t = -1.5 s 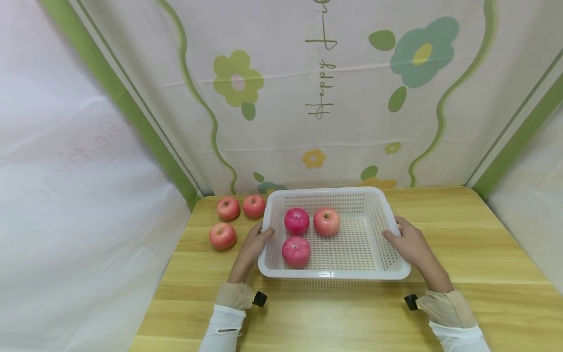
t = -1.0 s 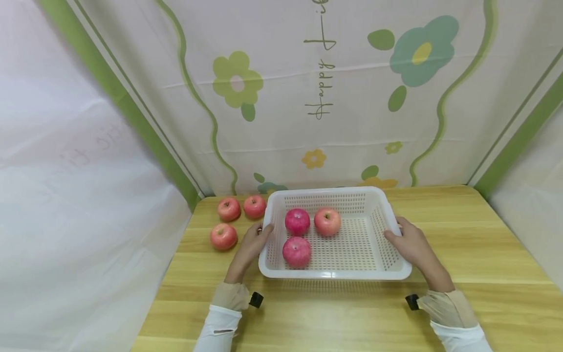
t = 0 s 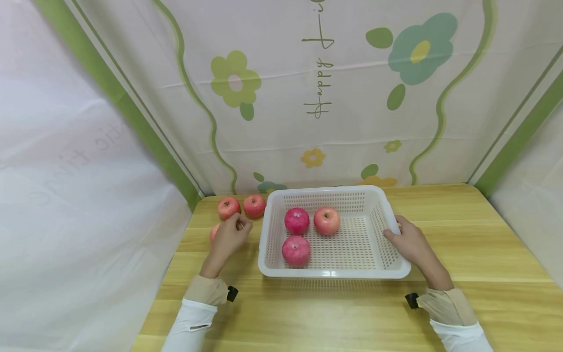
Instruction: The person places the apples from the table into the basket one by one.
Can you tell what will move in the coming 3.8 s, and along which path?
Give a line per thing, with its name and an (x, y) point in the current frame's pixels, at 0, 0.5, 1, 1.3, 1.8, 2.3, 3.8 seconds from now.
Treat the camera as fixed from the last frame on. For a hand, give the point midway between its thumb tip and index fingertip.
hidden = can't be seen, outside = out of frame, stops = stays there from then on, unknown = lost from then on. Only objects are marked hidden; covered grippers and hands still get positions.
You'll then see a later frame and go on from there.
left hand: (246, 226) (235, 220) (230, 226) (230, 228) (231, 233) (230, 234) (233, 230)

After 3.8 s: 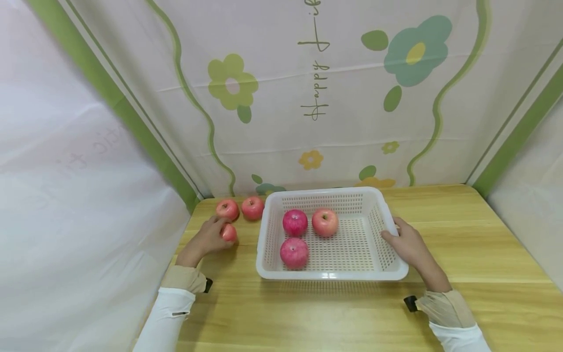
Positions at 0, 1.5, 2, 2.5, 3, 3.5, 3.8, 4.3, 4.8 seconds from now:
pink-red apple: (224, 234) (238, 231) (244, 229) (252, 228) (263, 228) (272, 227) (278, 227) (286, 226) (293, 228)
left hand: (231, 233) (244, 233) (250, 232) (259, 230) (269, 230) (278, 231) (284, 230) (291, 230) (298, 234)

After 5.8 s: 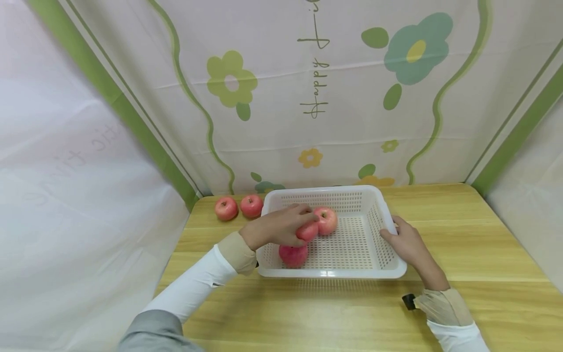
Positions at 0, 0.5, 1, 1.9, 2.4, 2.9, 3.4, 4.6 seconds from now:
pink-red apple: (306, 228) (311, 228) (318, 232) (325, 242) (327, 247) stops
left hand: (311, 234) (318, 233) (324, 239) (331, 251) (331, 256) (333, 259) (335, 259) (336, 248)

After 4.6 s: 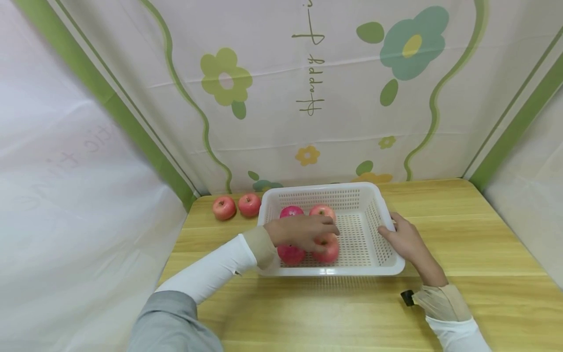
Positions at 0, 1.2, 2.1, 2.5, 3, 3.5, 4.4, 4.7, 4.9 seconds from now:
left hand: (334, 246) (308, 216) (280, 196) (268, 192) (258, 190) (254, 191) (255, 196) stops

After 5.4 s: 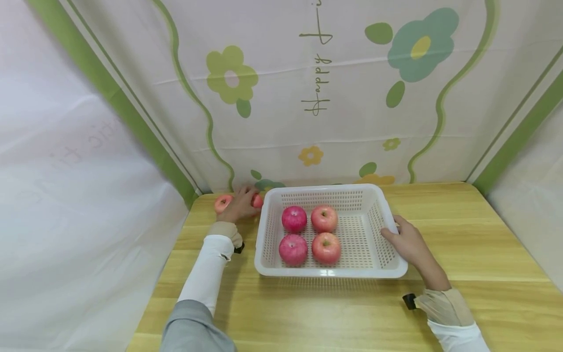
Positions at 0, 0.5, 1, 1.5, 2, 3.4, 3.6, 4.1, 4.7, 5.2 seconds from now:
pink-red apple: (253, 201) (253, 201) (253, 201) (253, 201) (252, 202) (247, 199) (246, 198) (245, 196) (246, 192) (249, 184)
left hand: (260, 202) (260, 202) (260, 203) (260, 202) (258, 203) (252, 198) (252, 198) (251, 196) (251, 191) (256, 185)

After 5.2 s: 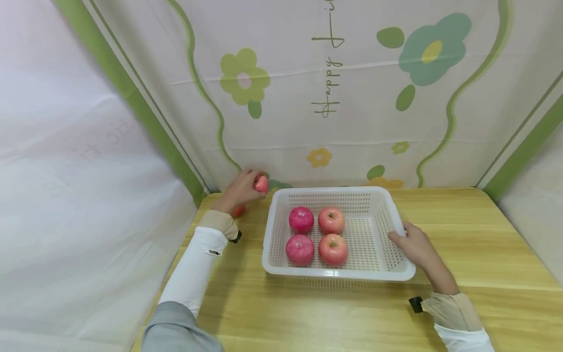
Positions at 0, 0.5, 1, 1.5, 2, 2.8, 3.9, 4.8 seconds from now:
pink-red apple: (259, 184) (266, 181) (274, 181) (285, 182) (292, 185) (305, 186) (327, 190) (338, 193)
left hand: (264, 185) (271, 181) (279, 182) (290, 184) (298, 186) (312, 187) (334, 193) (344, 195)

